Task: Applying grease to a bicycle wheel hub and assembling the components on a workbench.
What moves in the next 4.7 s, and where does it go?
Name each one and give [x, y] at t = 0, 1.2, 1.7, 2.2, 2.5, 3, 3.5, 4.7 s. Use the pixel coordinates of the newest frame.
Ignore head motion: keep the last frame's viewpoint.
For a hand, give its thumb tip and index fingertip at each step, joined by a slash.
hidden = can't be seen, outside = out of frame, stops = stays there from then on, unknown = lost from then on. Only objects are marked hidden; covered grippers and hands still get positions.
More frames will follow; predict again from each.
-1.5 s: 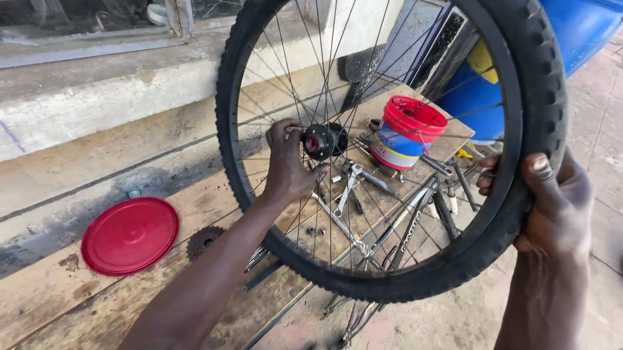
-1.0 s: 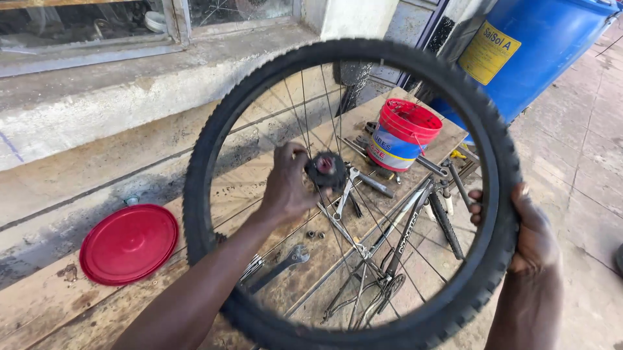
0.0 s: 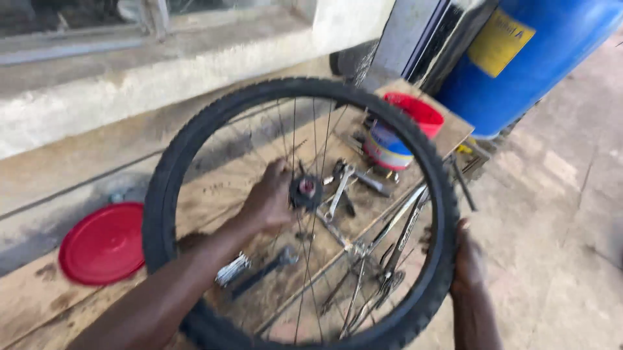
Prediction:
bicycle wheel with black knobby tire: [306, 192] [254, 152] [258, 173] [326, 173] [329, 185] [301, 202] [306, 205] [302, 212]
left hand: [300, 212]/[293, 182] [239, 159]/[292, 153] [258, 187]/[290, 168] [236, 224]/[252, 216] outside [312, 238]/[269, 182] [317, 238]/[276, 186] [304, 245]/[276, 195]
right hand: [465, 215]/[442, 230] [292, 243]/[403, 146] [288, 269]/[371, 181] [359, 192]/[421, 169] [391, 183]/[410, 171] [371, 211]/[381, 183] [374, 227]/[386, 191] [372, 228]/[369, 200]

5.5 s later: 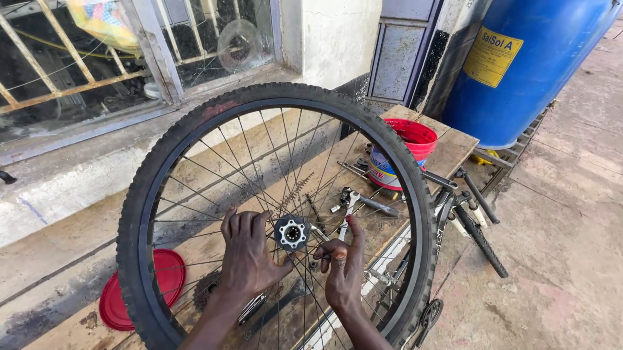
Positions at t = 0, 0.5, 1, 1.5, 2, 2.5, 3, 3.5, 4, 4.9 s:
bicycle wheel with black knobby tire: [291, 232] [301, 214] [308, 208] [310, 208] [312, 206] [320, 206] [327, 205] [326, 208] [318, 218] [313, 225]
left hand: [296, 265]/[267, 214] [294, 241]/[279, 198] [304, 238]/[285, 190] [310, 241]/[288, 190] [313, 241]/[289, 189] [316, 243]/[296, 184] [324, 230]/[308, 190] [322, 242]/[304, 189] [321, 255]/[291, 201] [318, 259]/[287, 209]
right hand: [341, 253]/[350, 217] [346, 227]/[354, 207] [356, 230]/[359, 201] [360, 231]/[360, 202] [364, 227]/[363, 199] [373, 240]/[370, 202] [381, 269]/[379, 205] [381, 266]/[380, 207] [372, 255]/[372, 208] [367, 257]/[367, 212]

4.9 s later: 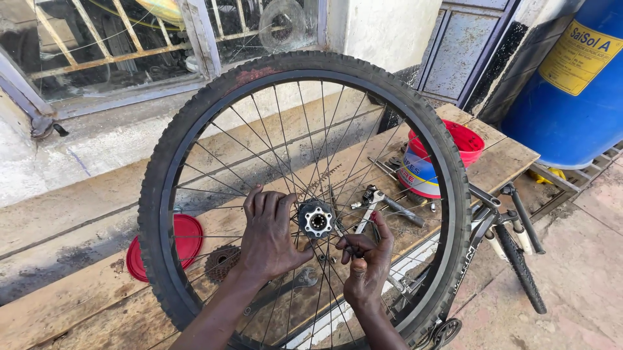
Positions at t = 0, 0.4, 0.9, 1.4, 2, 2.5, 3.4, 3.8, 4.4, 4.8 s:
bicycle wheel with black knobby tire: [315, 218] [346, 221] [371, 215] [377, 191] [370, 146] [350, 143] [354, 133] [364, 127] [365, 100] [363, 104]
left hand: [318, 252]/[294, 197] [348, 254]/[321, 194] [372, 242]/[345, 198] [407, 215]/[352, 188] [399, 179]/[347, 129] [363, 184]/[327, 126] [356, 173]/[332, 110] [359, 163]/[348, 103] [371, 136]/[355, 72] [368, 133]/[357, 81]
right hand: [360, 263]/[375, 215] [412, 275]/[410, 216] [409, 236]/[448, 200] [573, 235]/[583, 225] [517, 220]/[505, 229] [480, 224]/[466, 229] [479, 236]/[463, 239] [458, 239]/[435, 243] [449, 205]/[441, 213] [465, 204]/[443, 199]

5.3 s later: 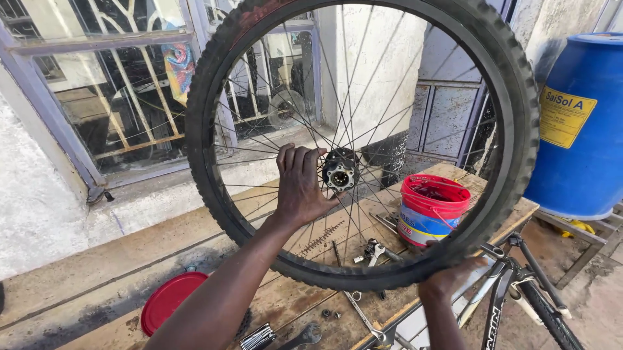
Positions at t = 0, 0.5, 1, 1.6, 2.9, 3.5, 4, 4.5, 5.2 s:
bicycle wheel with black knobby tire: [340, 171] [371, 174] [342, 181] [311, 183] [325, 186] [330, 209] [318, 205] [312, 212] [306, 208]
left hand: [343, 193]/[324, 151] [368, 187]/[371, 175] [315, 183]/[360, 181] [277, 186]/[352, 181] [290, 186]/[369, 179] [294, 193]/[375, 191] [292, 196]/[359, 189] [292, 195]/[357, 194] [279, 208]/[333, 203]
right hand: [500, 263]/[453, 233] [417, 259]/[418, 248] [333, 251]/[397, 213] [298, 257]/[378, 212] [315, 263]/[410, 228] [393, 265]/[414, 252] unknown

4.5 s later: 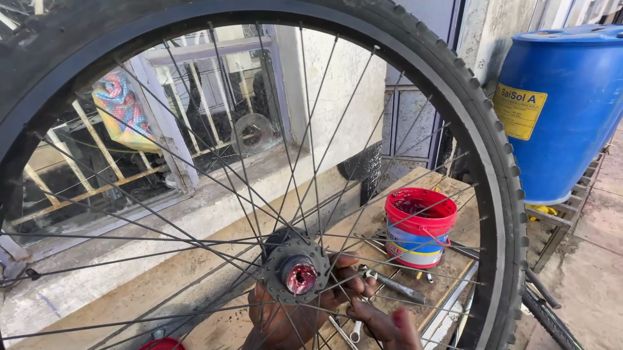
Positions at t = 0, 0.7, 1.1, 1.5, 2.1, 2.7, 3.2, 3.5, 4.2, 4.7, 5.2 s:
bicycle wheel with black knobby tire: [293, 267] [285, 266] [301, 255] [318, 294] [319, 325] [316, 337] stops
left hand: [264, 281]/[349, 262] [249, 296]/[319, 275] [272, 279]/[326, 276] [174, 321]/[198, 316] [183, 334]/[174, 337] outside outside outside outside outside outside
right hand: [372, 343]/[391, 308] outside/[392, 288] [295, 343]/[357, 272] [331, 320]/[365, 300] [331, 346]/[354, 331] outside/[351, 341] outside outside outside outside outside

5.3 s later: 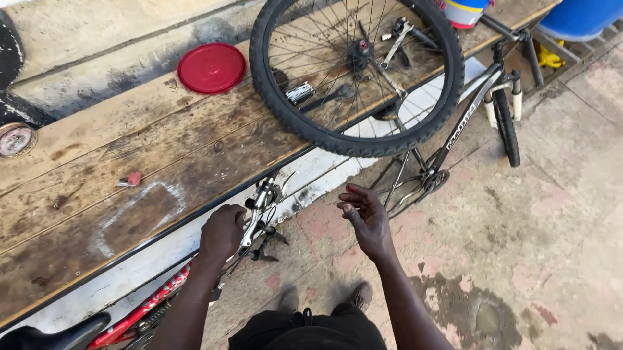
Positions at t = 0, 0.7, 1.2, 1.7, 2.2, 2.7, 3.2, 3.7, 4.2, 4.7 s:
bicycle wheel with black knobby tire: [360, 54] [360, 54] [360, 54] [360, 54] [360, 54] [359, 55] [358, 52] [360, 37] [336, 44] [335, 41]
left hand: [244, 216]/[248, 211] [282, 247]/[271, 241] [260, 228]/[262, 226] [310, 269]/[312, 260] [333, 150]/[333, 134] [352, 119]/[328, 89] [335, 113]/[331, 87] [336, 101]/[327, 87] [308, 109]/[303, 91] [320, 117]/[313, 104]
right hand: [348, 204]/[350, 186] [357, 225]/[360, 211] [367, 232]/[367, 220] [356, 232]/[356, 222] [379, 229]/[376, 220] [415, 190]/[405, 184] [457, 131]/[474, 131] [443, 91]/[463, 112] [414, 113]/[439, 129] [417, 114]/[447, 125]

